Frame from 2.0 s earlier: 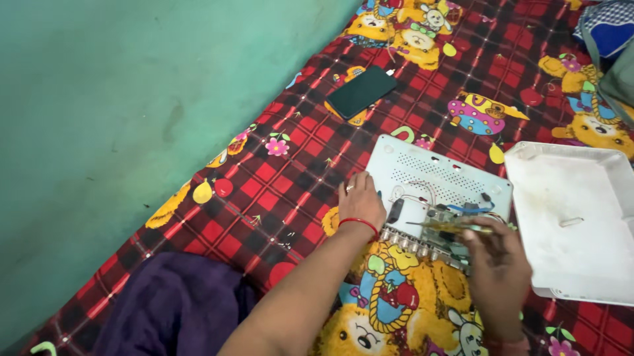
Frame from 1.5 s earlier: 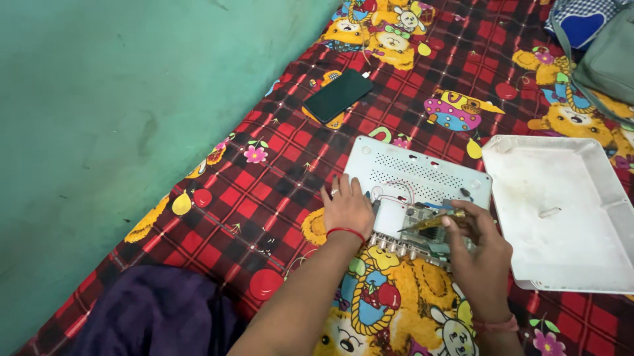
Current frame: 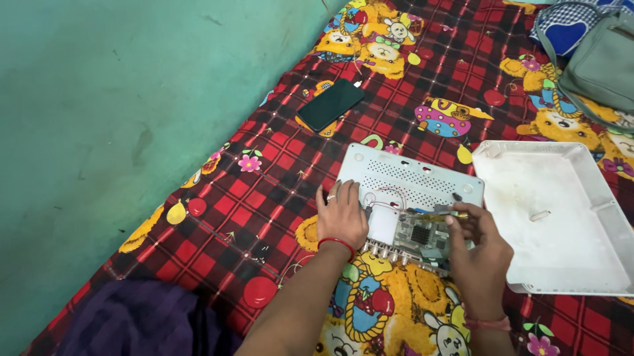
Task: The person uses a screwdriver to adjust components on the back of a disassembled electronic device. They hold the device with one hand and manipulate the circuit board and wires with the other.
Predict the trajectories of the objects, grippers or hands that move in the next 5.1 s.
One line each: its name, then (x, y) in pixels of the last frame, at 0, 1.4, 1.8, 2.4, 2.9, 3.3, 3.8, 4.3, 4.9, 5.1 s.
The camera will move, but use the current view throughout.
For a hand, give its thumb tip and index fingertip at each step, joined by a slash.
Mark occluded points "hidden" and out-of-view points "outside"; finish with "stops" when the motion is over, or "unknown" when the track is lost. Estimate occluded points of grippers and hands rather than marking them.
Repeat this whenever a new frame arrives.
white electronic device base with circuit board: (407, 206) (406, 209) (402, 207) (417, 203) (420, 203) (419, 204) (425, 206) (425, 209) (428, 206) (428, 205)
yellow screwdriver: (436, 217) (434, 227) (438, 238) (419, 246) (437, 247) (427, 241) (405, 256) (402, 258) (416, 268) (424, 254)
left hand: (360, 208)/(355, 182) (374, 214)/(361, 211) (375, 213)/(364, 210) (373, 225)/(366, 216) (374, 227)/(366, 217) (374, 228)/(366, 219) (364, 212)/(360, 208) (346, 200)/(333, 195) (346, 209)/(330, 195) (345, 208)/(329, 194)
right hand: (449, 219)/(458, 206) (447, 224)/(456, 208) (456, 238)/(464, 226) (435, 242)/(440, 225) (460, 237)/(464, 222) (408, 248)/(405, 240) (392, 266)/(390, 262) (391, 271)/(390, 265) (420, 252)/(408, 239) (437, 237)/(436, 230)

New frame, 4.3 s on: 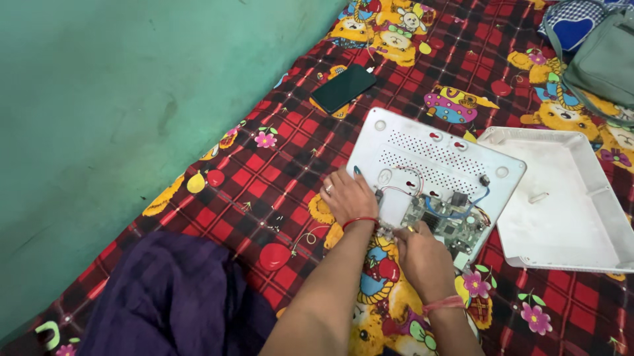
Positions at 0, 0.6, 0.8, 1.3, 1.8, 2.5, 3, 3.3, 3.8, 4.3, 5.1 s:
yellow screwdriver: (408, 228) (424, 229) (432, 215) (415, 208) (409, 207) stops
right hand: (397, 239)/(396, 234) (428, 214)/(417, 203) (445, 199)/(444, 194) (426, 204)/(435, 197) (425, 200)/(430, 194) (423, 198)/(425, 189) (430, 197)/(428, 178) (433, 200)/(428, 180) (431, 197)/(424, 182) (433, 197)/(424, 185) (429, 192)/(422, 186)

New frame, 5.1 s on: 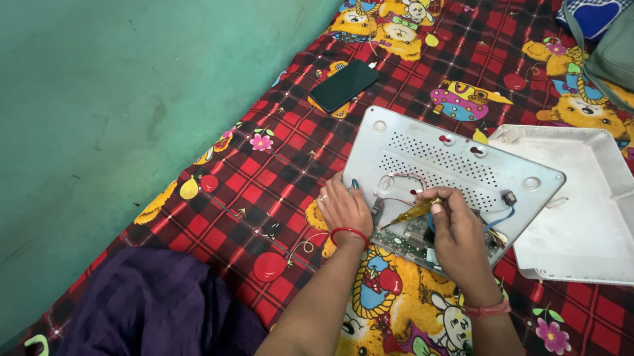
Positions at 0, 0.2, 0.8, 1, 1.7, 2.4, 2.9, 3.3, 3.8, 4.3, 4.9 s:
right hand: (436, 203)/(428, 195) (437, 202)/(429, 194) (438, 201)/(430, 192) (439, 199)/(432, 190) (442, 201)/(436, 189) (444, 199)/(438, 189) (443, 197)/(436, 185) (425, 197)/(423, 179) (434, 196)/(437, 193) (424, 197)/(429, 181) (421, 199)/(420, 176)

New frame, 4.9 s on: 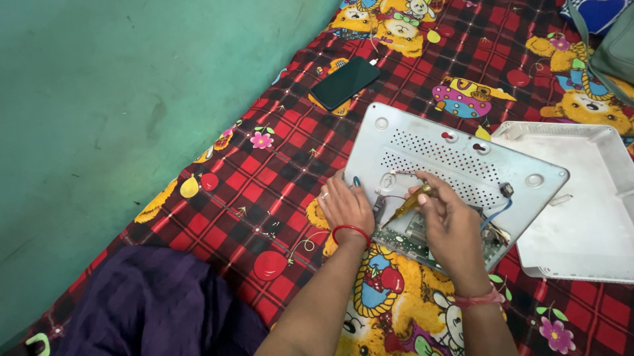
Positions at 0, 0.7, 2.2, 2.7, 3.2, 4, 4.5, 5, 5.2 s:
right hand: (422, 198)/(421, 175) (415, 197)/(421, 184) (413, 196)/(418, 182) (420, 194)/(420, 177) (414, 195)/(420, 181) (410, 196)/(410, 186) (405, 201)/(405, 191) (414, 200)/(411, 187) (418, 201)/(415, 189)

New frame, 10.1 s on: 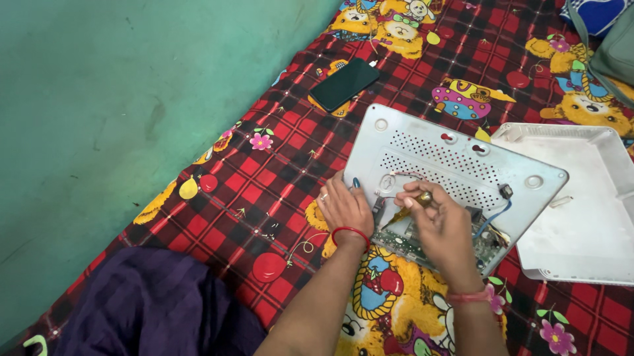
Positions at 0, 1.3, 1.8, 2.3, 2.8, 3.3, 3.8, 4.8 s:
right hand: (408, 200)/(407, 188) (417, 197)/(415, 186) (423, 197)/(419, 192) (416, 190)/(415, 191) (411, 198)/(430, 185) (409, 200)/(412, 195) (410, 215)/(409, 210) (417, 195)/(421, 200)

